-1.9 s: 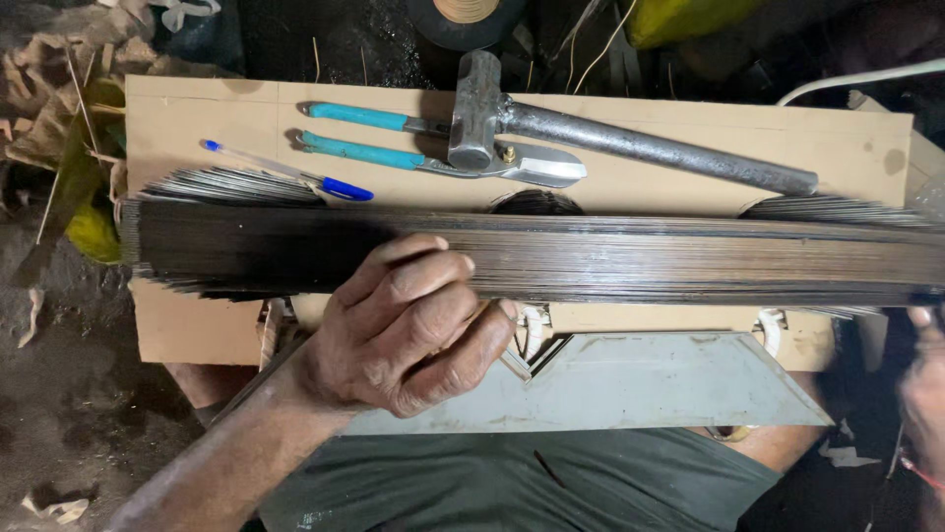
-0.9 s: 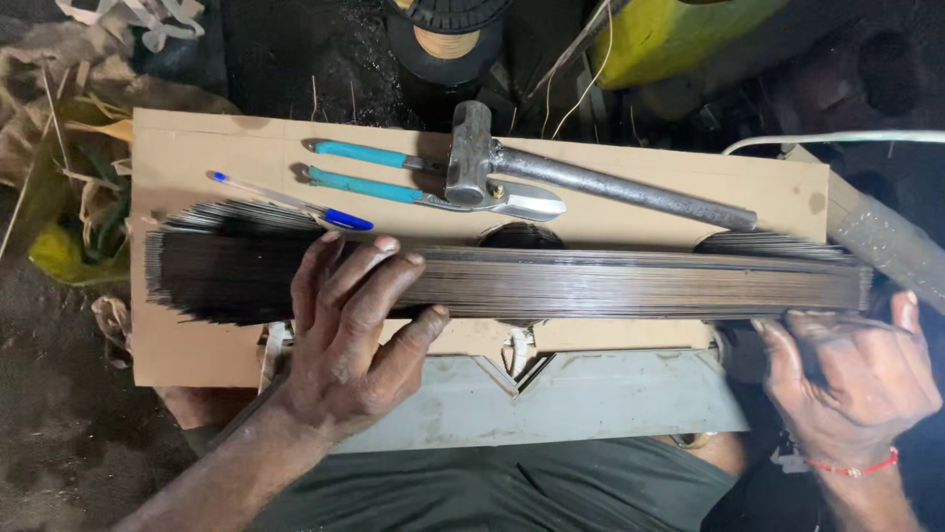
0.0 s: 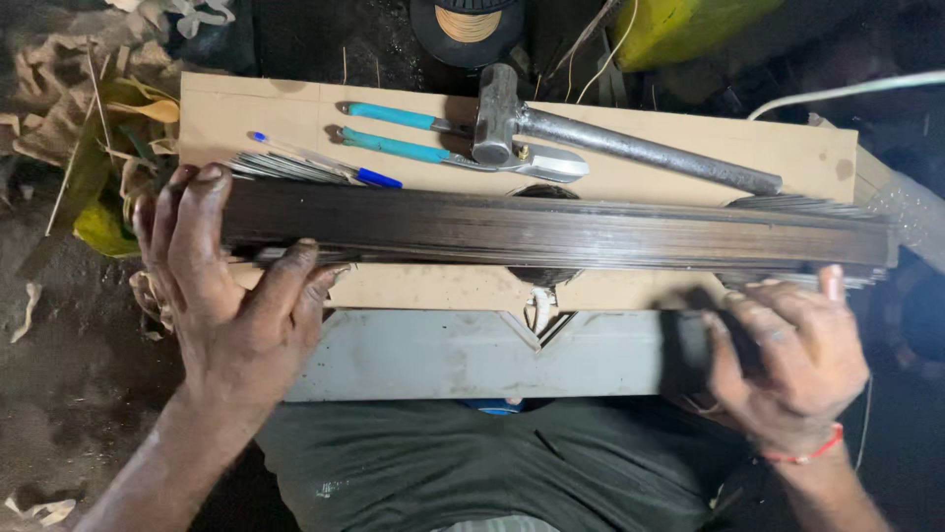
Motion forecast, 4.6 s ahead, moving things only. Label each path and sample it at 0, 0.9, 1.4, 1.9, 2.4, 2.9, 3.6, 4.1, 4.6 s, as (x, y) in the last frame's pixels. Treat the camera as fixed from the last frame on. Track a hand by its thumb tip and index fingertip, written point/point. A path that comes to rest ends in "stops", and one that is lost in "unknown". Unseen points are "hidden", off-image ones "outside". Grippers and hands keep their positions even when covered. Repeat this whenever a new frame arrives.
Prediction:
grey notched steel lamination sheet: (537, 371) (539, 378) (543, 409) (516, 329) (502, 292) (374, 265) (354, 258) (337, 235) (512, 284)
left hand: (333, 272)/(308, 254) (490, 399)/(505, 359) (498, 437)/(527, 391) (227, 386)/(217, 364) (217, 336)/(157, 276) (228, 314)/(103, 236) (244, 304)/(81, 237) (190, 290)/(118, 216) (121, 289)/(136, 280)
right hand: (711, 322)/(728, 306) (579, 418)/(558, 337) (590, 444)/(559, 365) (650, 340)/(625, 312) (440, 322)/(412, 289) (379, 280)/(370, 245) (361, 278)/(347, 251) (357, 270)/(329, 225) (617, 301)/(628, 288)

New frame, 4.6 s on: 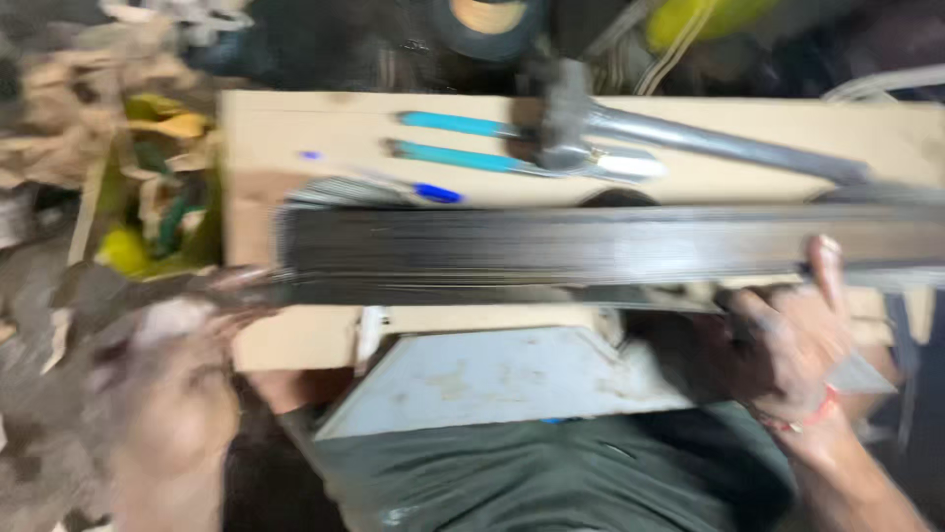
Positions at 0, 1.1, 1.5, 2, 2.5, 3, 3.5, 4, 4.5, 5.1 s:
grey notched steel lamination sheet: (605, 297) (633, 305) (623, 314) (636, 283) (647, 272) (641, 273) (644, 271) hidden hidden hidden
rust-stained grey notched steel lamination sheet: (598, 387) (598, 387) (598, 387) (598, 387) (598, 387) (598, 387) (598, 387) (618, 374) (608, 371) (600, 414)
left hand: (209, 333)/(220, 321) (205, 343)/(215, 355) (205, 356)/(219, 350) (239, 325)/(286, 310) (454, 296)/(464, 282) (489, 293)/(475, 294) (525, 292)/(483, 297) (609, 437)/(615, 365) (569, 403)/(615, 342) (568, 469)/(601, 388)
right hand: (721, 309)/(737, 296) (728, 299)/(760, 281) (702, 307)/(744, 287) (796, 294)/(863, 285) (845, 281)/(840, 262) (845, 286)/(841, 266) (840, 320)/(841, 269) (688, 427)/(681, 359) (690, 417)/(653, 353) (705, 456)/(660, 395)

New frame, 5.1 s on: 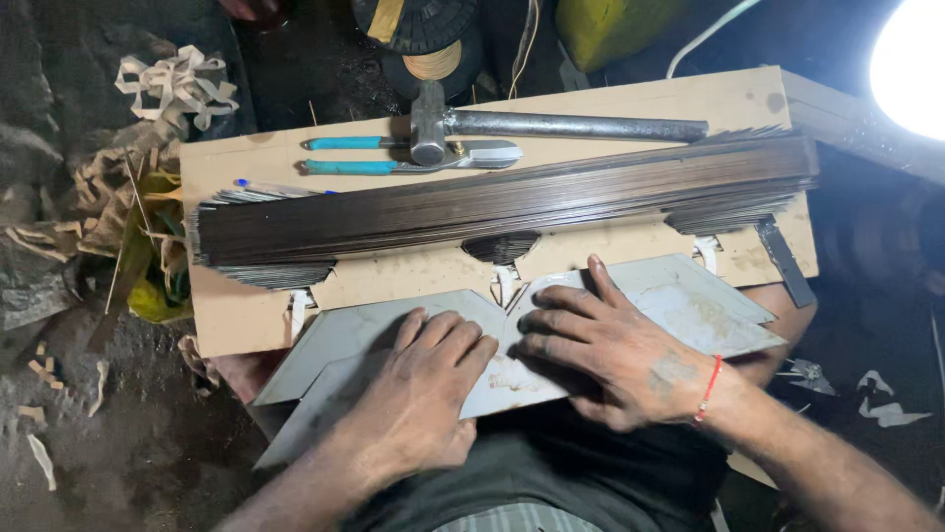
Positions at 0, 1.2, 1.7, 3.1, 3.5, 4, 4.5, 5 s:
rust-stained grey notched steel lamination sheet: (514, 381) (667, 222) (666, 227) (742, 195) (608, 213) (560, 235) (551, 264) (541, 262)
left hand: (460, 420)/(485, 344) (652, 215)/(680, 181) (655, 207)/(661, 199) (694, 212)/(742, 159) (506, 246)/(496, 229) (491, 219)/(483, 223) (495, 225)/(486, 221) (499, 218)/(499, 207)
right hand: (589, 400)/(531, 342) (735, 246)/(775, 207) (744, 229)/(774, 206) (820, 217)/(842, 204) (836, 198)/(846, 187) (819, 209)/(813, 208) (807, 214)/(794, 213) (808, 225)/(808, 224)

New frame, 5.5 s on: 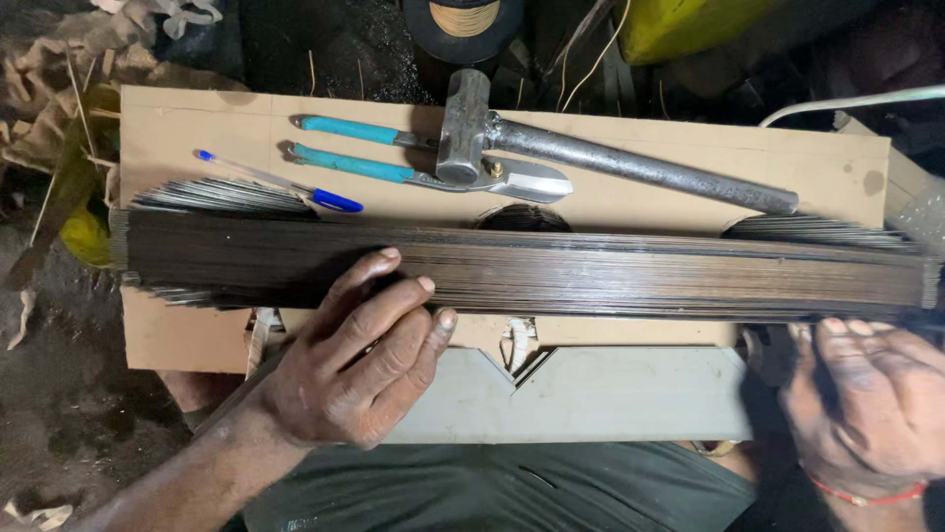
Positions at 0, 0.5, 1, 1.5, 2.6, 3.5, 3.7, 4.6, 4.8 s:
plain grey notched steel lamination sheet: (514, 414) (514, 414) (514, 414) (514, 414) (514, 414) (521, 414) (520, 421) (450, 347) (464, 358)
left hand: (443, 341)/(447, 324) (428, 330)/(420, 329) (397, 325)/(405, 312) (399, 306)/(388, 315) (297, 291)/(299, 292) (468, 433)/(485, 386) (476, 438)/(497, 376) (169, 381)/(159, 367) (203, 384)/(180, 361)
right hand: (805, 344)/(825, 334) (770, 336)/(793, 324) (774, 320)/(788, 323) (759, 317)/(777, 319) (744, 335)/(777, 334) (555, 454)/(526, 370) (553, 456)/(530, 370) (591, 368)/(561, 333) (478, 376)/(440, 340)

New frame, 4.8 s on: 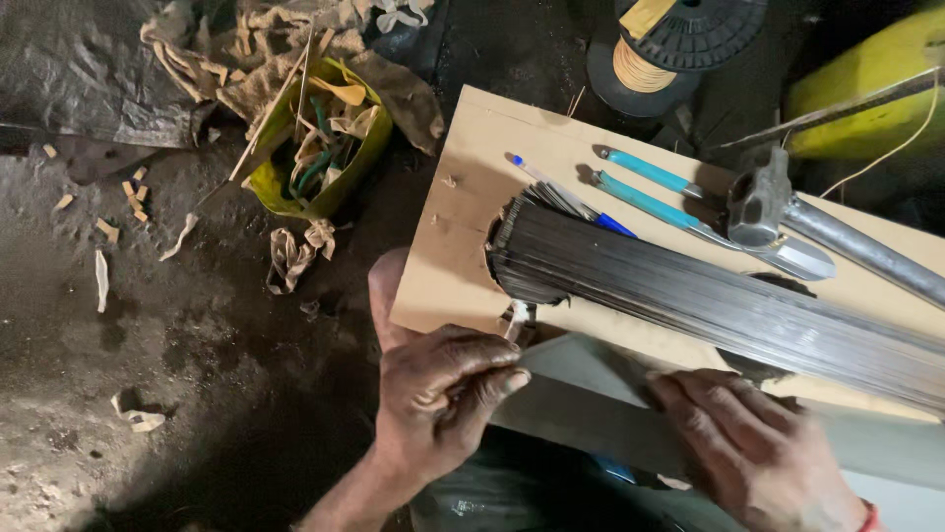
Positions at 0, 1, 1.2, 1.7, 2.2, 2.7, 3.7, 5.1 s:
plain grey notched steel lamination sheet: (768, 417) (583, 315) (576, 311) (573, 312) (574, 313) (572, 306) (624, 308) (763, 391)
left hand: (510, 370)/(499, 344) (507, 337)/(447, 254) (516, 328)/(462, 258) (516, 326)/(471, 263) (519, 326)/(475, 277) (515, 314)/(462, 258) (463, 292)/(445, 233) (443, 280)/(426, 273)
right hand: (696, 427)/(673, 383) (607, 354)/(618, 321) (603, 352)/(610, 316) (609, 352)/(614, 315) (604, 345)/(609, 316) (599, 343)/(607, 317) (675, 359)/(670, 309) (819, 424)/(896, 435)

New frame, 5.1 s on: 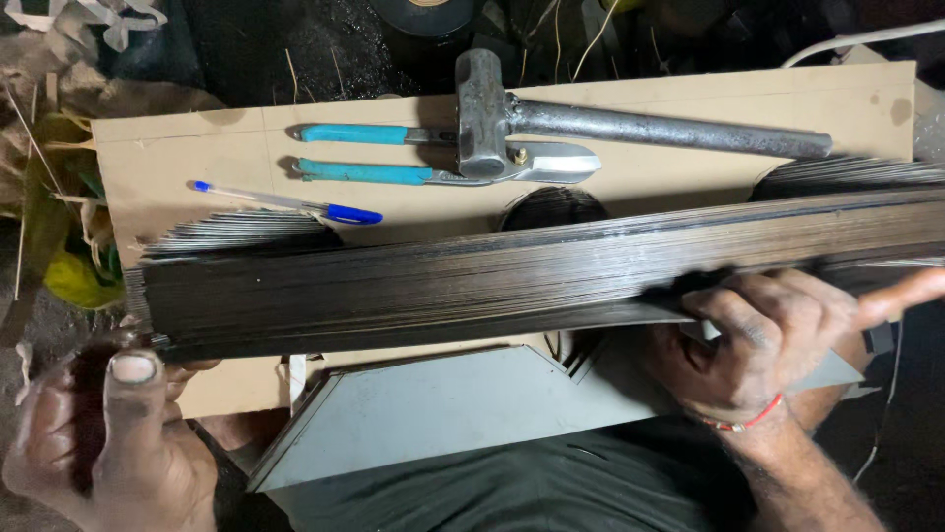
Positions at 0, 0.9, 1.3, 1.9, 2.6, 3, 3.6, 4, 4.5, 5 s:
plain grey notched steel lamination sheet: (554, 321) (565, 306) (570, 300) (576, 301) hidden hidden hidden hidden hidden hidden
left hand: (143, 367)/(143, 357) (279, 364)/(263, 352) (348, 353)/(325, 336) (371, 329)/(328, 367) (368, 338)/(313, 366) (377, 334)/(327, 361) (353, 342)/(324, 330) (361, 339)/(326, 337) (498, 427)/(493, 327) (502, 429)/(504, 344)
right hand: (643, 314)/(701, 302) (783, 298)/(784, 291) (788, 291)/(779, 281) (808, 295)/(811, 284) (772, 304)/(770, 279) (782, 311)/(783, 283) (767, 306)/(788, 268) (764, 307)/(784, 273) (641, 421)/(596, 357) (626, 413)/(575, 357)

